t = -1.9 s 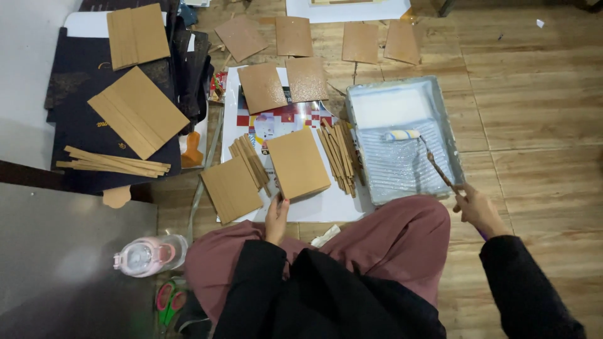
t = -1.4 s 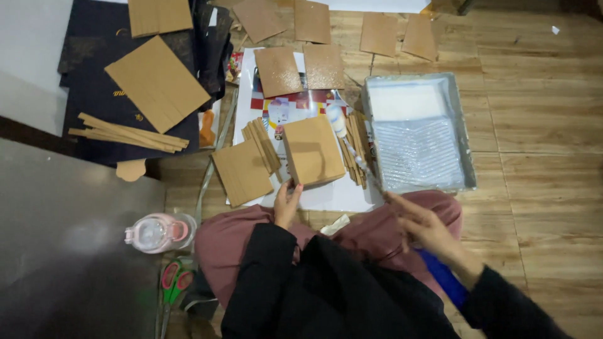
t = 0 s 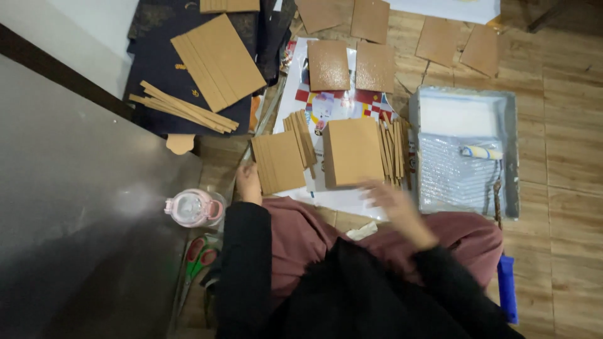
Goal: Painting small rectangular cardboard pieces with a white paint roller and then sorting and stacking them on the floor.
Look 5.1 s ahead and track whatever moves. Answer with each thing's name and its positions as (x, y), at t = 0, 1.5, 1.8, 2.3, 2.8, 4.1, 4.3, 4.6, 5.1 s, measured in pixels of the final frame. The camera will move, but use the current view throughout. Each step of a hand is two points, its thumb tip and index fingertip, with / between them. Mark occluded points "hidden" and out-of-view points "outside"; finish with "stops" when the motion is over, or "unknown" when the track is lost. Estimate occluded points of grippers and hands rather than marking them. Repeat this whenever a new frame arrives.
fanned stack of cardboard rectangles: (279, 162) (330, 161) (364, 167) (361, 160) (359, 154) (303, 158) (318, 160) (350, 158) (282, 162)
left hand: (253, 161)/(244, 159) (303, 180)/(301, 168) (343, 186)/(340, 177) (353, 195)/(339, 173) (353, 192)/(341, 161) (279, 186)/(279, 175) (293, 186)/(293, 175) (326, 183)/(324, 172) (261, 188)/(260, 176)
right hand: (379, 192)/(372, 182) (362, 194)/(365, 186) (396, 200)/(399, 192) (392, 191)/(395, 185) (390, 181)/(393, 177) (333, 186)/(336, 181) (346, 191)/(349, 186) (381, 184)/(385, 180) (313, 188)/(316, 181)

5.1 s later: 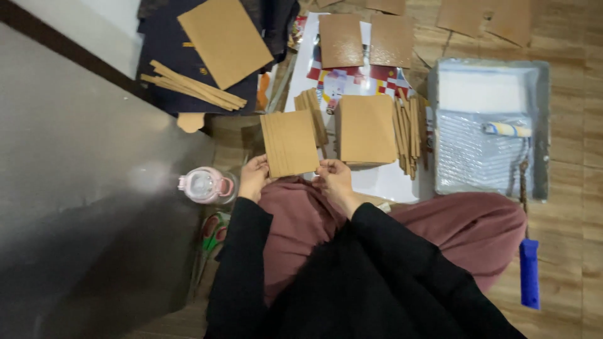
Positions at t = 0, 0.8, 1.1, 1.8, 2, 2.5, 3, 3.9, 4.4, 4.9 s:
fanned stack of cardboard rectangles: (290, 143) (263, 160) (263, 161) (264, 146) stops
bundle of long cardboard strips: (194, 88) (194, 88) (193, 94) (201, 99) (201, 99) (202, 100) (307, 170) (337, 191) (334, 190) (331, 192)
left hand: (268, 169)/(268, 157) (248, 167)/(228, 154) (249, 169)/(229, 152) (252, 167)/(234, 150) (251, 167)/(233, 150) (252, 166)/(233, 151) (256, 167)/(244, 150) (330, 191)/(340, 201) (347, 201)/(339, 207) (342, 201)/(340, 198)
right hand: (319, 169)/(322, 162) (184, 110)/(189, 105) (179, 107)/(177, 90) (185, 96)/(180, 92) (185, 100)/(181, 96) (186, 101)/(181, 95) (285, 170)/(290, 159) (342, 207)/(337, 217) (348, 214)/(351, 212) (351, 210)/(354, 211)

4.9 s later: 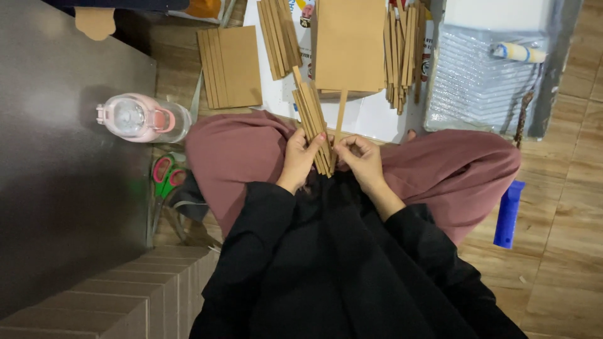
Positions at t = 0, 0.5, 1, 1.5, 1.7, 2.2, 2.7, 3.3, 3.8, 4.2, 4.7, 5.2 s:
bundle of long cardboard strips: (312, 123) (311, 124) (312, 124) (311, 123) (310, 123) (291, 127) (173, 184) (237, 167) (219, 163) (232, 105) (324, 64) (327, 71)
thin cardboard strip: (339, 124) (340, 119) (324, 118) (339, 116) (343, 114) (322, 115) (241, 168) (248, 164) (255, 161) (307, 105) (370, 36) (367, 48)
thin cardboard strip: hidden hidden hidden hidden hidden hidden hidden (262, 152) (277, 135) (323, 89) (377, 35) (374, 40)
left hand: (324, 135)/(321, 132) (327, 138)/(321, 132) (326, 138)/(320, 135) (320, 132)/(319, 126) (321, 133)/(319, 127) (301, 132)/(298, 127) (191, 191)/(183, 174) (253, 180)/(245, 163) (244, 176)/(236, 160) (241, 116)/(240, 102) (333, 66)/(333, 61) (335, 73)/(337, 66)
right hand: (334, 146)/(338, 147) (360, 133)/(352, 135) (339, 144)/(341, 138) (345, 141)/(346, 137) (344, 143)/(347, 138) (330, 140)/(328, 141) (258, 179)/(252, 176) (263, 182)/(265, 176) (274, 151)/(272, 152) (277, 163)/(284, 154) (388, 45)/(385, 37) (372, 64)/(381, 58)

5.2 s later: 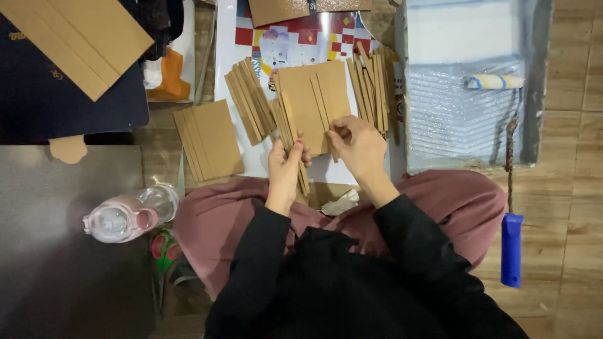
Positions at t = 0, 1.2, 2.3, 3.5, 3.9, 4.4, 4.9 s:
bundle of long cardboard strips: (290, 141) (267, 174) (269, 174) (268, 174) (271, 173) stops
thin cardboard strip: (328, 111) (355, 101) (328, 106) (342, 110) (367, 62) (340, 108) (334, 111)
left hand: (298, 143)/(299, 134) (271, 176)/(276, 167) (279, 177)/(278, 166) (279, 178)/(278, 167) (274, 178)/(282, 165) (280, 177)/(284, 167) (278, 177)/(279, 171)
right hand: (330, 133)/(338, 126) (381, 114)/(371, 112) (347, 122)/(355, 118) (369, 136)/(371, 134) (439, 58)/(438, 53) (342, 73)/(339, 71) (348, 99)/(345, 96)

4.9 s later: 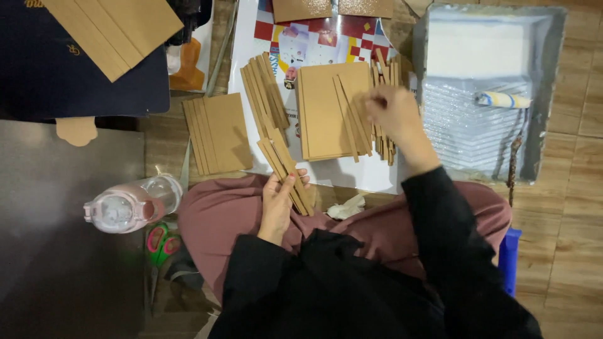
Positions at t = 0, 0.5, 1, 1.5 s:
bundle of long cardboard strips: (286, 171) (290, 172) (298, 160) (300, 175)
left hand: (291, 174)/(292, 168) (293, 173)/(295, 167) (314, 174)/(309, 165) (313, 174)/(308, 171)
right hand: (369, 102)/(366, 99) (374, 137)/(373, 124) (322, 198)/(326, 188) (325, 197)/(327, 194)

